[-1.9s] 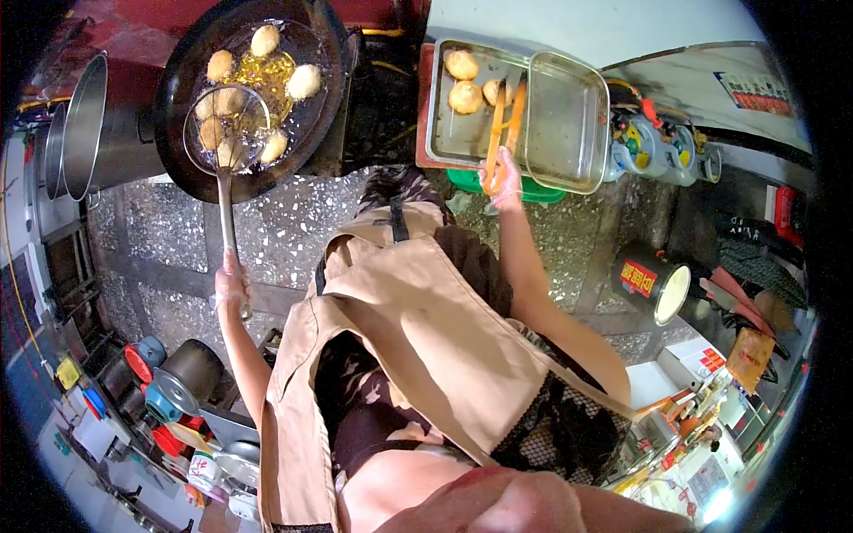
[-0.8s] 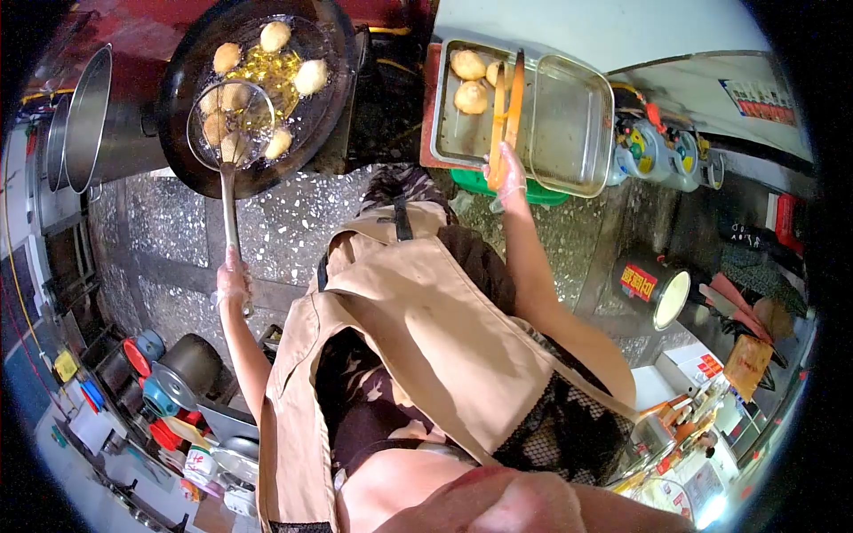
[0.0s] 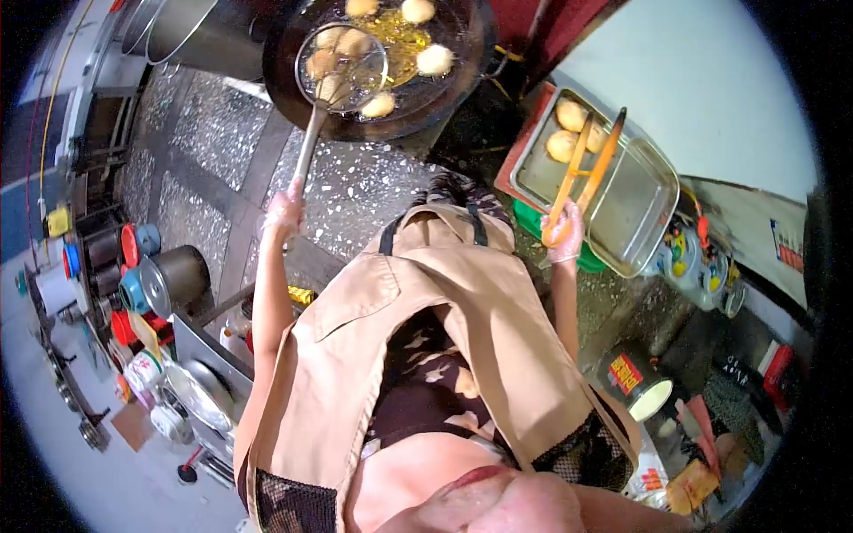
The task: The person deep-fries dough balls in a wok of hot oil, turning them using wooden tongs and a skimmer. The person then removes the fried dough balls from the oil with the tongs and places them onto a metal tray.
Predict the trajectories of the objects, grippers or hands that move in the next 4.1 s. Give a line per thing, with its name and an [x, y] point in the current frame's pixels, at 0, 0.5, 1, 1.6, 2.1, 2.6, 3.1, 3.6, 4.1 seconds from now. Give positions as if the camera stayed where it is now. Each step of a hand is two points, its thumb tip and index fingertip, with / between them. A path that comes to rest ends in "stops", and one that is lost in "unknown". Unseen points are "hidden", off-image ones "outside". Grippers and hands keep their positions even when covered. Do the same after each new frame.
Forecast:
wire mesh skimmer with metal handle: [331, 88] [329, 90] [328, 92] [327, 91] [290, 93] stops
wooden tongs: [586, 173] [578, 143] [573, 135] [558, 125] [554, 122] [549, 117] [532, 102] [580, 145] [574, 196]
left hand: [301, 178]/[300, 209] [300, 177]/[301, 209] [300, 178]/[301, 210] [300, 182]/[303, 211] [302, 190]/[314, 211] [304, 182]/[321, 203] stops
right hand: [576, 208]/[565, 199] [572, 179]/[559, 167] [569, 175]/[555, 161] [561, 165]/[545, 153] [558, 160]/[541, 148] [548, 157]/[533, 147] [523, 145]/[513, 138] [562, 173]/[552, 168] [557, 212]/[550, 213]

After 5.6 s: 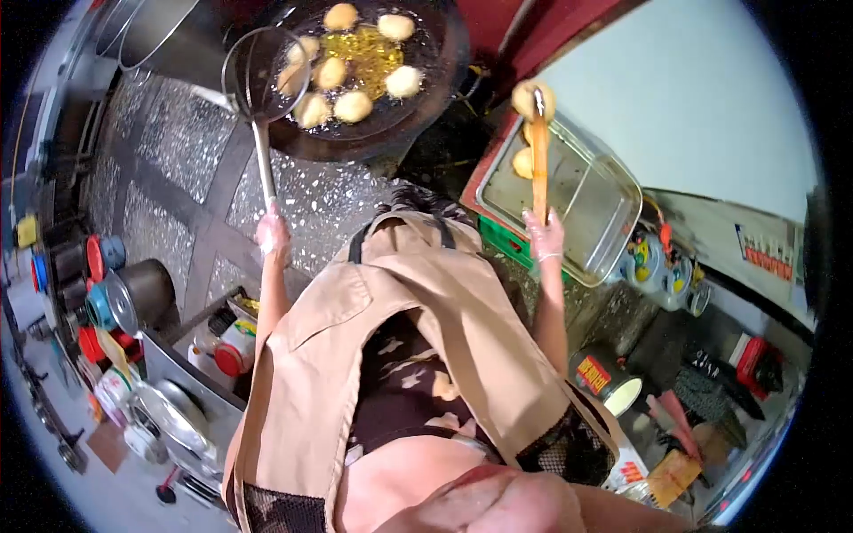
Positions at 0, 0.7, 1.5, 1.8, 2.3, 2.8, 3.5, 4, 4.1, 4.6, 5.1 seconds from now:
wooden tongs: [540, 157] [426, 103] [419, 104] [424, 107] stops
golden fried dough ball: [533, 100] [384, 116] [379, 108] [385, 109] [382, 113] [378, 112] [381, 114] [380, 113] [380, 114] [381, 113] [383, 106]
right hand: [526, 215]/[535, 205] [457, 77]/[458, 72] [453, 123]/[459, 93] [461, 127]/[467, 97] [461, 139]/[469, 105] [458, 136]/[469, 99] [464, 134]/[471, 104] [463, 137]/[470, 105] [461, 136]/[471, 106] [460, 139]/[468, 109] [464, 116]/[467, 99]

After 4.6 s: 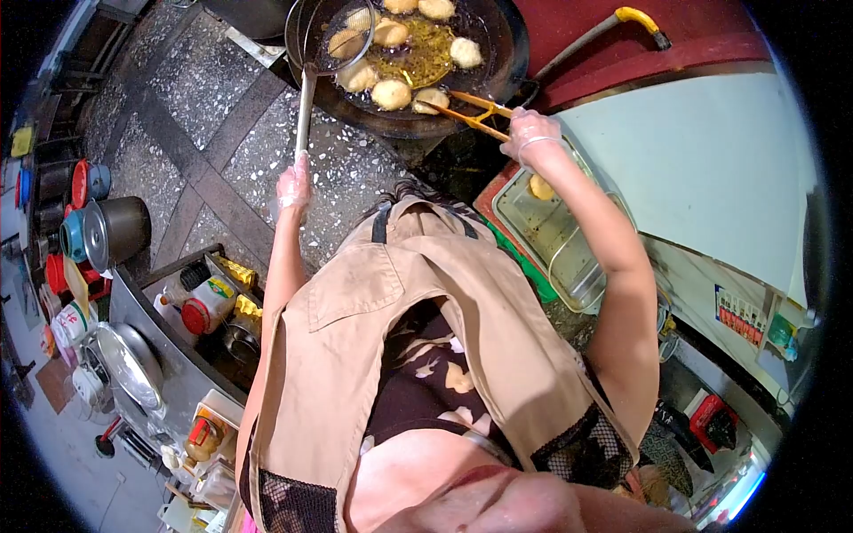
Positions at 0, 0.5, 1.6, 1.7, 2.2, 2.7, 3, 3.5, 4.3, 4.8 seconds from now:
wooden tongs: [484, 116] [481, 111] [486, 111] [482, 112] [486, 109] [488, 108] [486, 106] [487, 105] [485, 103] [484, 98]
golden fried dough ball: [431, 101] [434, 95] [431, 100] [430, 98] [448, 92] [448, 91] [447, 89] [448, 90] [449, 89] [449, 83]
right hand: [508, 146]/[521, 120] [516, 126]/[522, 112] [515, 142]/[530, 115] [511, 145]/[526, 117] [515, 136]/[525, 114] [515, 133]/[527, 112] [514, 133]/[526, 111] [516, 129]/[526, 110] [518, 123]/[522, 108] [519, 114]/[521, 103]

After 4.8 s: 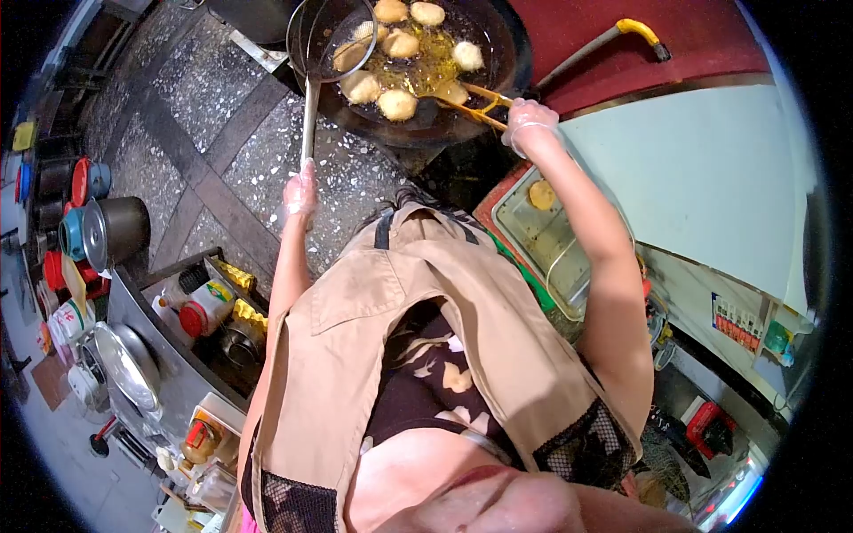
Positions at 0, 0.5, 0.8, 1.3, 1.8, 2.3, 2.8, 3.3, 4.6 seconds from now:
wire mesh skimmer with metal handle: [320, 60] [318, 60] [315, 60] [307, 62] [305, 61] [306, 61] [310, 60] [321, 60] [355, 62]
wooden tongs: [486, 109] [486, 112] [490, 120] [425, 61] [401, 69] [391, 64] [424, 75] [473, 105] [560, 236]
pale fried dough ball: [369, 33] [369, 33] [369, 33] [369, 33] [369, 33] [370, 16] [389, 19] [459, 42] [591, 209]
left hand: [312, 162]/[313, 186] [313, 160]/[317, 186] [317, 159]/[323, 185] [317, 158]/[333, 183] [318, 159]/[336, 184] [319, 160]/[337, 184] [317, 159]/[333, 184] [316, 159]/[316, 182] [332, 152]/[342, 177]
right hand: [521, 126]/[523, 115] [519, 134]/[522, 120] [516, 148]/[528, 126] [445, 96]/[468, 86] [398, 60]/[393, 74] [387, 65]/[389, 85] [424, 95]/[432, 113] [464, 133]/[473, 148] [558, 237]/[546, 237]

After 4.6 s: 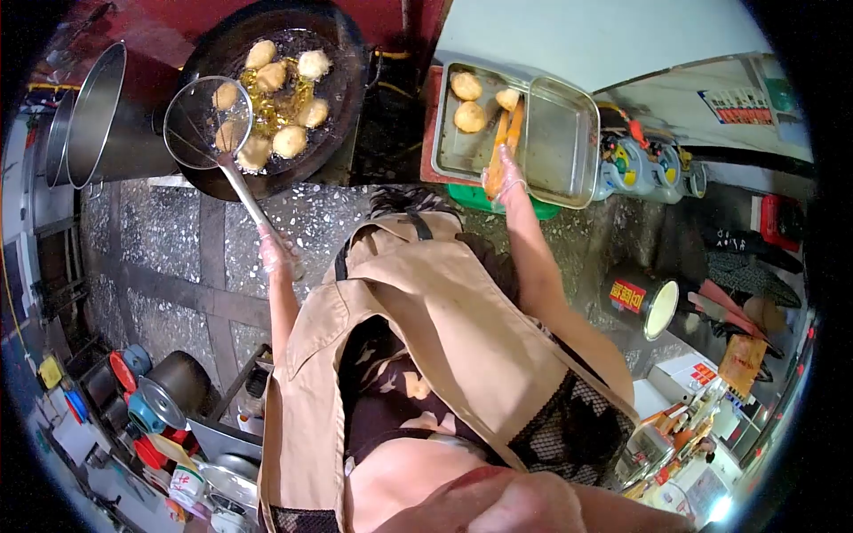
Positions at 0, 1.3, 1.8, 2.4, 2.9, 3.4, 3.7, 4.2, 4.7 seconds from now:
wire mesh skimmer with metal handle: [221, 148] [199, 177] stops
wooden tongs: [505, 143] [358, 64] [295, 48] [288, 47] [297, 39] [324, 68] [317, 91] [290, 155] [277, 145]
pale fried dough ball: [508, 99] [489, 106] stops
golden fried dough ball: [260, 55] [260, 55] [260, 55] [248, 65] [192, 97] stops
left hand: [257, 225]/[281, 236] [261, 246]/[286, 251] stops
right hand: [502, 145]/[494, 153] [378, 112]/[382, 113] [326, 60]/[327, 19] [302, 56]/[320, 45] [321, 62]/[350, 44] [348, 96]/[372, 71] [351, 113]/[366, 71] [329, 166]/[329, 118] [304, 149]/[332, 136]

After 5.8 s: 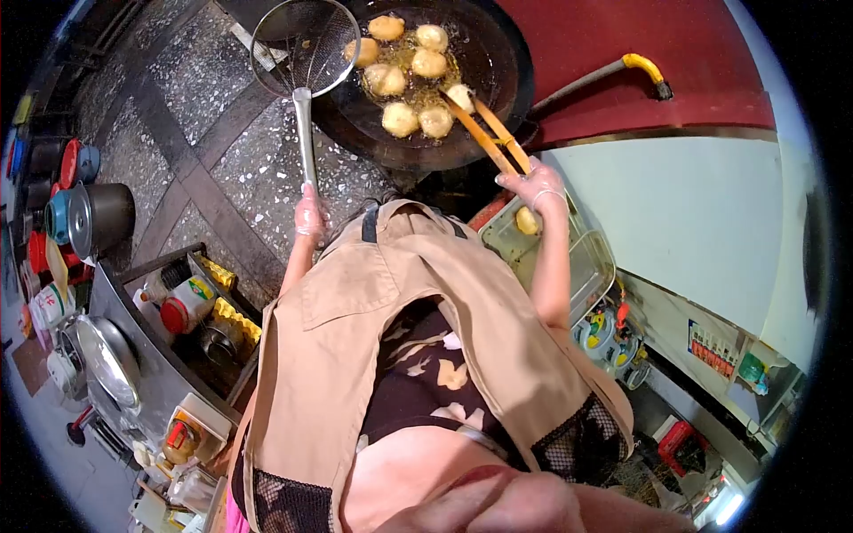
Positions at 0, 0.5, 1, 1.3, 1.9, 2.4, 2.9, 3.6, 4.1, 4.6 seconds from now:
wooden tongs: [492, 139] [489, 135] [496, 112] stops
pale fried dough ball: [460, 99] [460, 99] [454, 87] [455, 83] [472, 85] stops
right hand: [502, 180]/[526, 165] [498, 165]/[522, 153] [504, 135]/[525, 135] [504, 141]/[531, 139] [518, 126]/[525, 116] [532, 124]/[534, 115] [533, 124]/[536, 115] [532, 123]/[534, 115] [531, 119]/[534, 115] [527, 133]/[536, 116]

